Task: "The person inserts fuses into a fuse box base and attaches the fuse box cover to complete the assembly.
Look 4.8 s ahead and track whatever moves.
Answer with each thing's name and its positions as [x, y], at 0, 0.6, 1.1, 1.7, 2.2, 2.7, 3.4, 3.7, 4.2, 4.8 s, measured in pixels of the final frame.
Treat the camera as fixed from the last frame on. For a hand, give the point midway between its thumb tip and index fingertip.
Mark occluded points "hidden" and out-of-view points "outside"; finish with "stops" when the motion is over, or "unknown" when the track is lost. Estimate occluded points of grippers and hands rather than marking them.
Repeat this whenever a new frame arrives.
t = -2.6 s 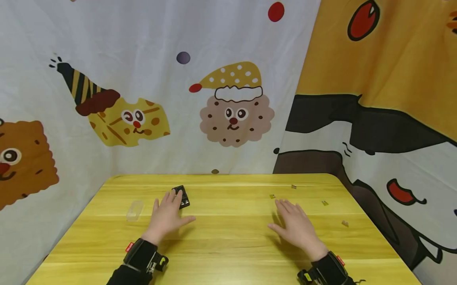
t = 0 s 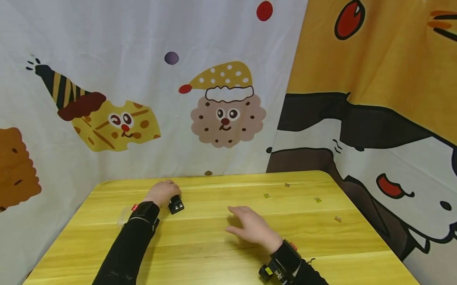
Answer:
black fuse box base: [175, 203] [182, 201] [201, 208] [225, 220] [233, 225] [235, 227] [232, 228] stops
left hand: [176, 199] [178, 206] [197, 213] [219, 225] [225, 230] [226, 232] [226, 233] [223, 232] [218, 231] [219, 231]
right hand: [229, 220] [228, 220] [232, 216] [231, 221] [238, 229] stops

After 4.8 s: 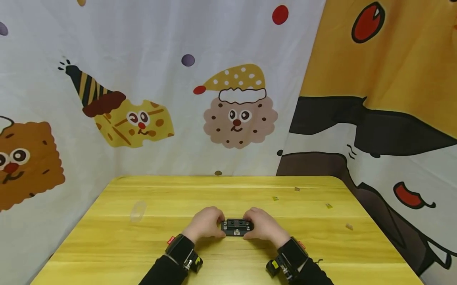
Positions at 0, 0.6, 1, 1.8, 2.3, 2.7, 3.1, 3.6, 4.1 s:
right hand: [245, 231] [268, 214] [282, 206] [280, 202] [278, 202] stops

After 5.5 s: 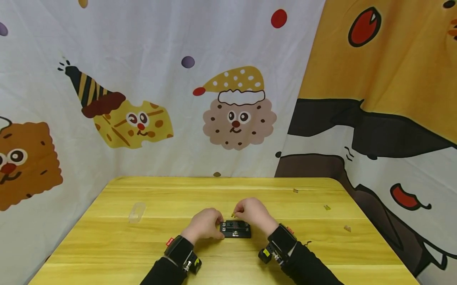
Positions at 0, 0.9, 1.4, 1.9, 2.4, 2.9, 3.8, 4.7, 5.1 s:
right hand: [237, 216] [233, 220] [233, 222] [233, 222] [233, 222] [233, 222] [238, 218] [287, 214] [312, 214]

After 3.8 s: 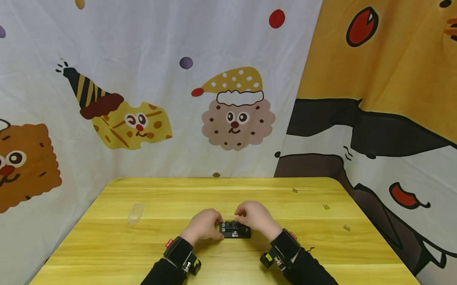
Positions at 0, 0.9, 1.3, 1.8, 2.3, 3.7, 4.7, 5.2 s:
right hand: [238, 219] [286, 214] [312, 214] [335, 217] [349, 223] [352, 231] stops

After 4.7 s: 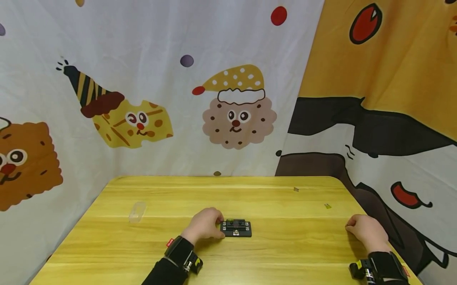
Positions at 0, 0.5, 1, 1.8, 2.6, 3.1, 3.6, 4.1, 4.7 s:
small amber blade fuse: [346, 226] [346, 227] [345, 227] [334, 224] [291, 217] [272, 216] [257, 217] [246, 219] [242, 220]
right hand: [353, 231] [353, 231] [353, 230] [342, 225] [296, 216] [277, 216] [260, 216] [249, 218] [243, 219]

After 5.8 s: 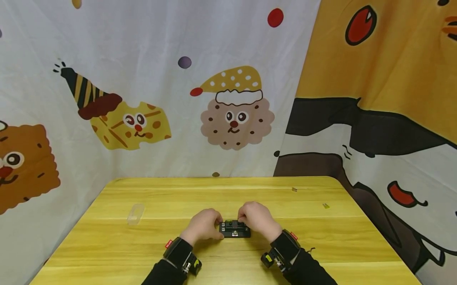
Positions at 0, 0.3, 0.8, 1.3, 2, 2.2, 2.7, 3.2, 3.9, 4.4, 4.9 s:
right hand: [241, 222] [241, 221] [241, 222] [241, 223] [254, 213] [264, 212] [288, 210] [311, 208] [328, 207] stops

